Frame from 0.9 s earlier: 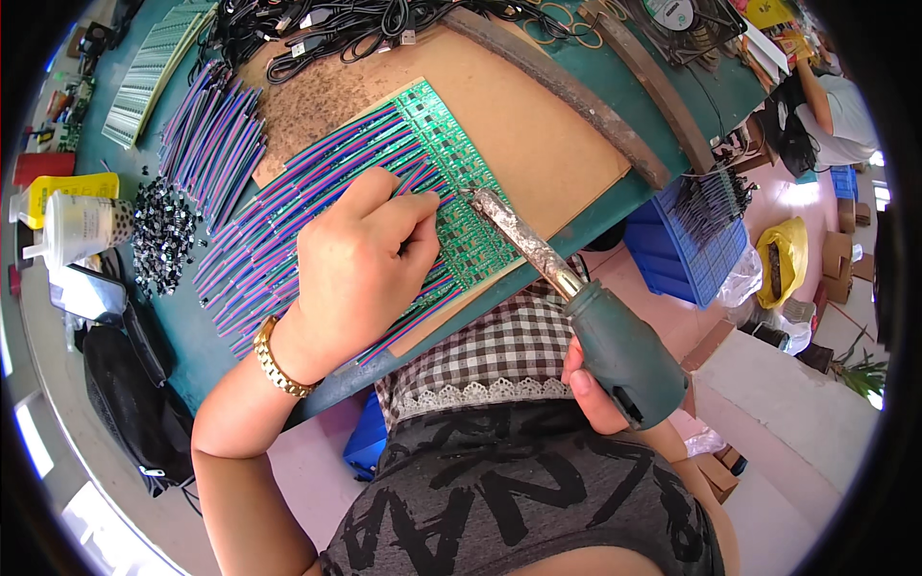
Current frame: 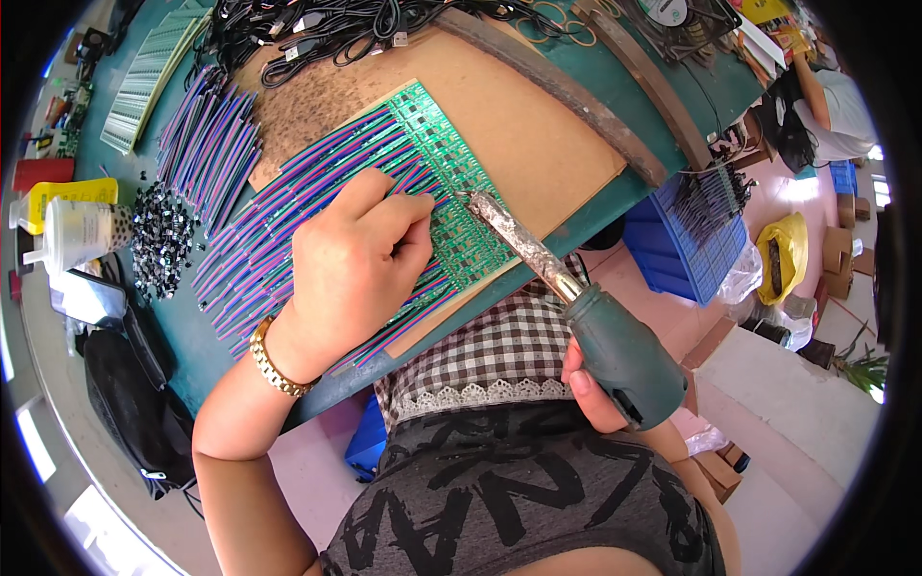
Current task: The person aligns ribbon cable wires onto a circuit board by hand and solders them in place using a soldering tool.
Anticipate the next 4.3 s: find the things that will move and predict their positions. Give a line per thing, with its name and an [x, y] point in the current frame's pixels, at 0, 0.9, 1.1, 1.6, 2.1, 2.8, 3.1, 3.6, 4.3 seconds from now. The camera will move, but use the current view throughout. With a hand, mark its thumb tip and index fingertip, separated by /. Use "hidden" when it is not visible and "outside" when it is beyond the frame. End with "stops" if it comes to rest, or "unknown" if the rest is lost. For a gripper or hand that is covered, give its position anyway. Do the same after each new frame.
green-handled soldering gun: [594, 321] [600, 319] [603, 308] [580, 308] [593, 309] [575, 308] [574, 300] [579, 292] [587, 297]
left hand: [416, 213]/[424, 203] [414, 218]/[420, 206] [410, 218]/[425, 201] [411, 236]/[439, 206] [412, 231]/[438, 204] [409, 224]/[434, 205] [355, 215]/[402, 191] [410, 238]/[415, 223] [414, 218]/[412, 208]
right hand: [572, 364]/[574, 355] [573, 370]/[572, 349] [572, 375]/[573, 346] [556, 381]/[555, 357] [556, 375]/[558, 347] [558, 373]/[562, 347] [558, 367]/[566, 338] [561, 362]/[570, 341] [565, 369]/[571, 347]

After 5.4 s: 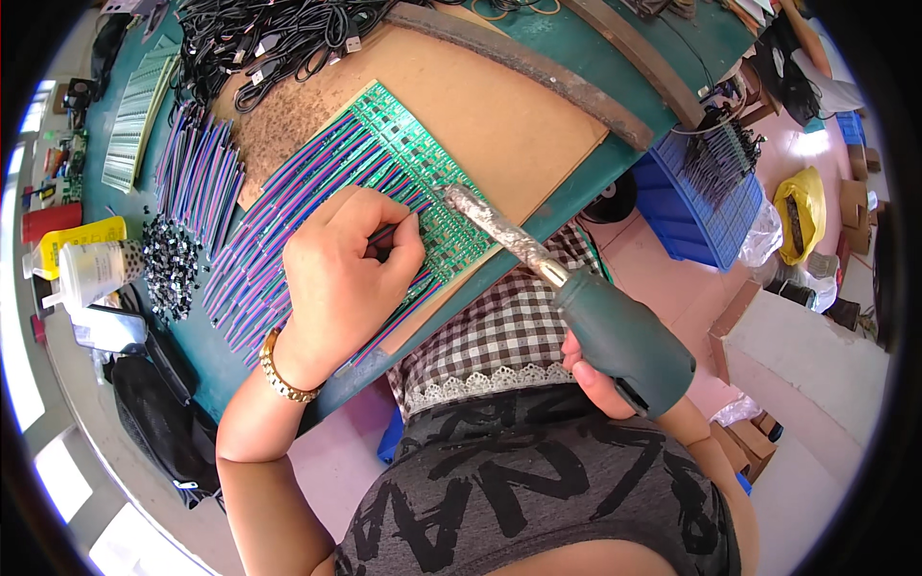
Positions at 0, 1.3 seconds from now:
green-handled soldering gun: [582, 302] [602, 302]

